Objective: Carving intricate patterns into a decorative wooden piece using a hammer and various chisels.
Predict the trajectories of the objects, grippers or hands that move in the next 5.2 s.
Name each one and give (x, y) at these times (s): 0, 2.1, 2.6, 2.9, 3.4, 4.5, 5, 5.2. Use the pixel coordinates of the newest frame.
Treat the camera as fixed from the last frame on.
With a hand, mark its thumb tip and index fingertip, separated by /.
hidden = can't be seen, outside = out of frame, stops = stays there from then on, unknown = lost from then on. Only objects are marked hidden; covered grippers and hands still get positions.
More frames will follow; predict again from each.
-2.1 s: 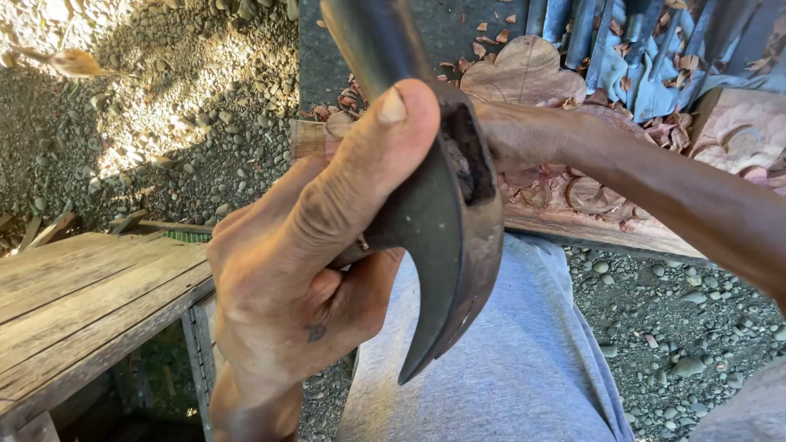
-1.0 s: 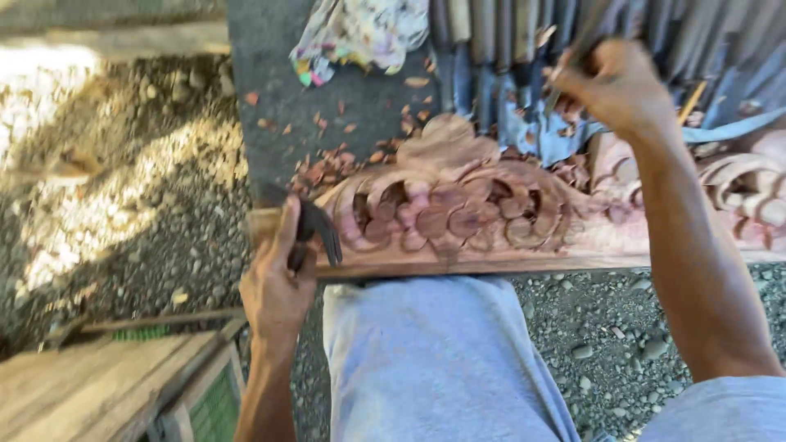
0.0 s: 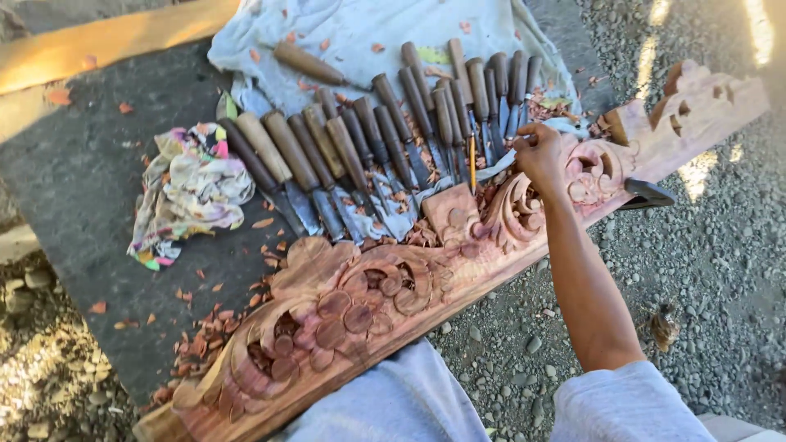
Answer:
claw hammer: hidden outside outside outside outside outside (304, 427) outside
gouge with thick dark wooden handle: (516, 98) hidden (337, 321) hidden hidden hidden hidden hidden

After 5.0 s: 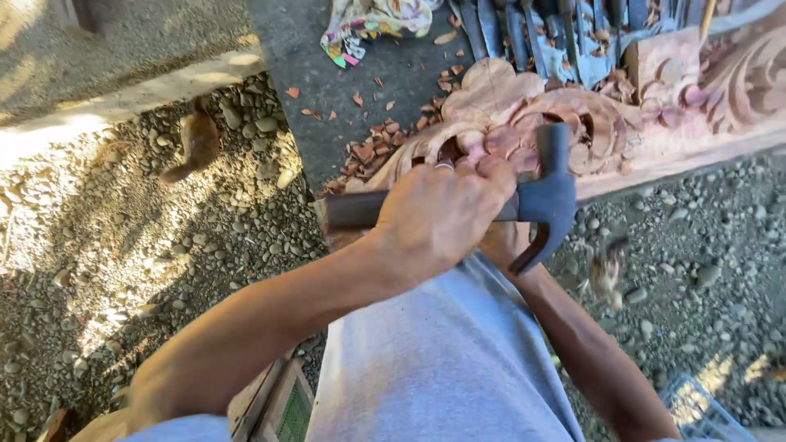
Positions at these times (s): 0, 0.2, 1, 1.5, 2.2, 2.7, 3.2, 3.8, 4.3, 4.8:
claw hammer: (491, 204) (490, 209) (489, 177) (286, 255) (308, 267) (320, 273) (347, 226) (343, 222) (377, 239) (367, 230)
gouge with thick dark wooden handle: hidden hidden hidden (627, 198) (367, 173) (346, 164) hidden hidden hidden hidden
left hand: (479, 200)/(492, 162) (485, 211)/(496, 171) (462, 208)/(472, 152) (309, 270)/(292, 266) (330, 279)/(313, 282) (340, 280)/(321, 290) (350, 241)/(312, 221) (355, 241)/(309, 216) (372, 261)/(349, 242) (372, 260)/(345, 236)
right hand: (469, 205)/(480, 182) (472, 192)/(479, 174) (495, 200)/(500, 180) (603, 194)/(615, 187) (374, 215)/(375, 204) (385, 213)/(362, 209) (376, 215)/(368, 215) (382, 206)/(367, 209) (385, 209)/(377, 204) (384, 210)/(376, 202)

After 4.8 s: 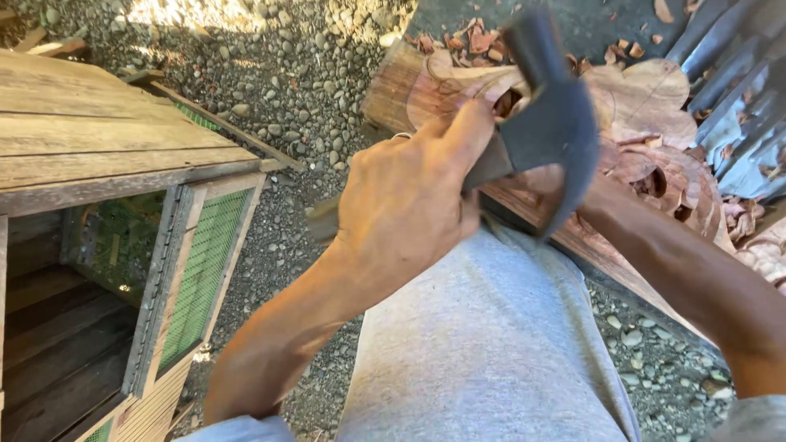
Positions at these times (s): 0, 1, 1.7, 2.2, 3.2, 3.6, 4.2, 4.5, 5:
claw hammer: (491, 153) (466, 128) (532, 60) (451, 57) (489, 65) (503, 60) (454, 133) (332, 132) (360, 161)
gouge with thick dark wooden handle: hidden hidden hidden (566, 112) hidden hidden (575, 162) (700, 192) (507, 138)
left hand: (456, 187)/(465, 133) (447, 166)/(459, 95) (511, 121)/(512, 19) (465, 102)/(442, 44) (492, 133)/(503, 49) (491, 124)/(504, 47) (425, 167)/(442, 114) (339, 165)/(319, 152) (364, 195)/(340, 183)
right hand: (488, 159)/(490, 145) (521, 163)/(523, 146) (495, 149)/(501, 120) (515, 129)/(528, 110) (537, 142)/(521, 113) (519, 132)/(526, 116) (507, 177)/(519, 169) (612, 196)/(635, 187) (504, 190)/(508, 152)

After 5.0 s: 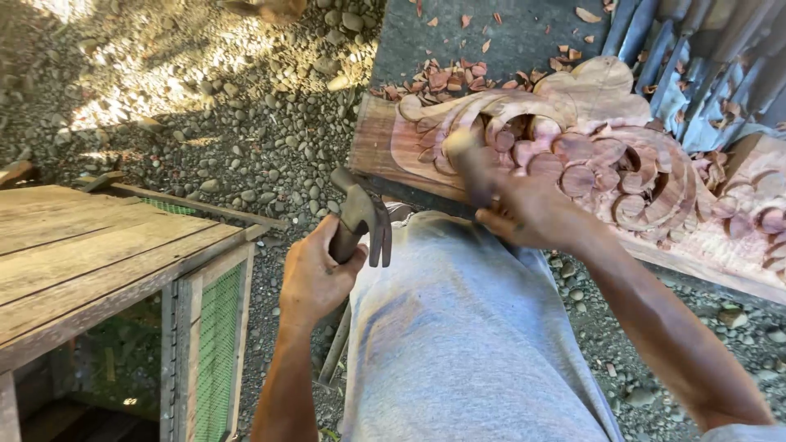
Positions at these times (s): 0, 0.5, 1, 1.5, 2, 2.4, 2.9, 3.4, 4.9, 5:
claw hammer: (355, 223) (351, 207) (391, 88) (461, 56) (460, 56) (460, 51) outside outside stops
gouge with thick dark wooden handle: (473, 172) (461, 207) (683, 295) outside outside outside outside stops
left hand: (364, 249)/(341, 244) (360, 234)/(339, 220) (393, 124)/(380, 92) (449, 91)/(452, 39) (465, 77)/(460, 31) (471, 67)/(462, 24) (502, 24)/outside (535, 213)/(538, 156) (469, 235)/(467, 189) (469, 235)/(469, 190)
right hand: (482, 212)/(476, 178) (492, 239)/(485, 213) (640, 288)/(648, 284) (740, 277)/(755, 274) outside outside (723, 269)/outside (704, 268)/(763, 275) outside outside

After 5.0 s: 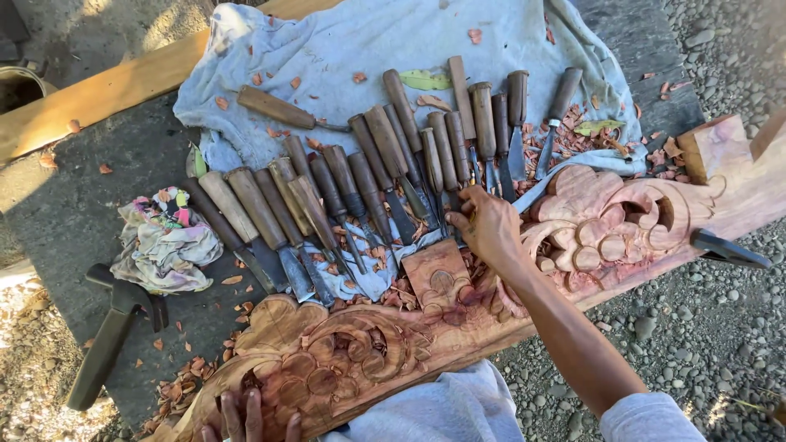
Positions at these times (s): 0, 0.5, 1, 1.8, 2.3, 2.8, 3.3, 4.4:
gouge with olive-brown handle: (446, 160) (453, 160) (463, 155) (447, 138) stops
flat chisel with long dark handle: (461, 155) (461, 155) (449, 156) (432, 158) (432, 146) (476, 141) outside outside
left hand: (293, 419)/(259, 394) (292, 414)/(252, 389) (294, 416)/(252, 392) (301, 424)/(258, 401) (305, 425)/(262, 401) (311, 412)/(270, 391) outside outside
right hand: (451, 215)/(466, 195) (465, 204)/(467, 204) (470, 199)/(472, 199) (419, 196)/(420, 173) (437, 171)/(440, 160) (482, 171)/(470, 157) outside/(372, 431) outside

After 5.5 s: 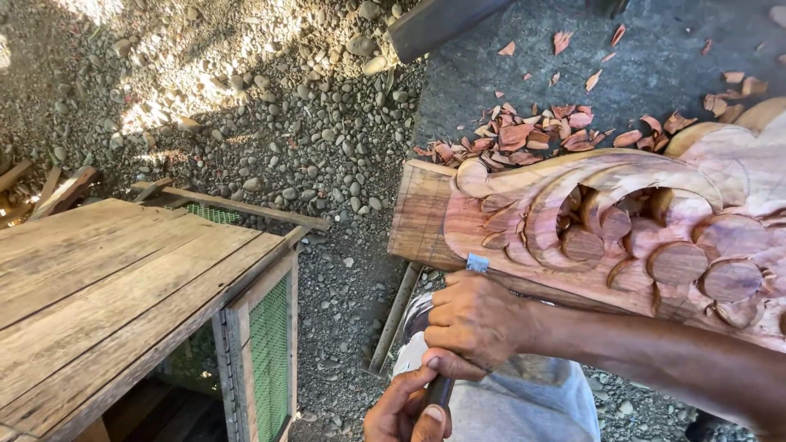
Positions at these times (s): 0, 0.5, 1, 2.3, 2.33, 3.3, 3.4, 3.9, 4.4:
flat chisel with long dark handle: (451, 350) (473, 306) outside outside outside hidden hidden hidden hidden
wide chisel with pale wooden handle: outside outside outside outside outside hidden hidden (534, 428) (529, 395)
right hand: (430, 364)/(459, 342) (432, 372)/(445, 357) outside outside outside unknown

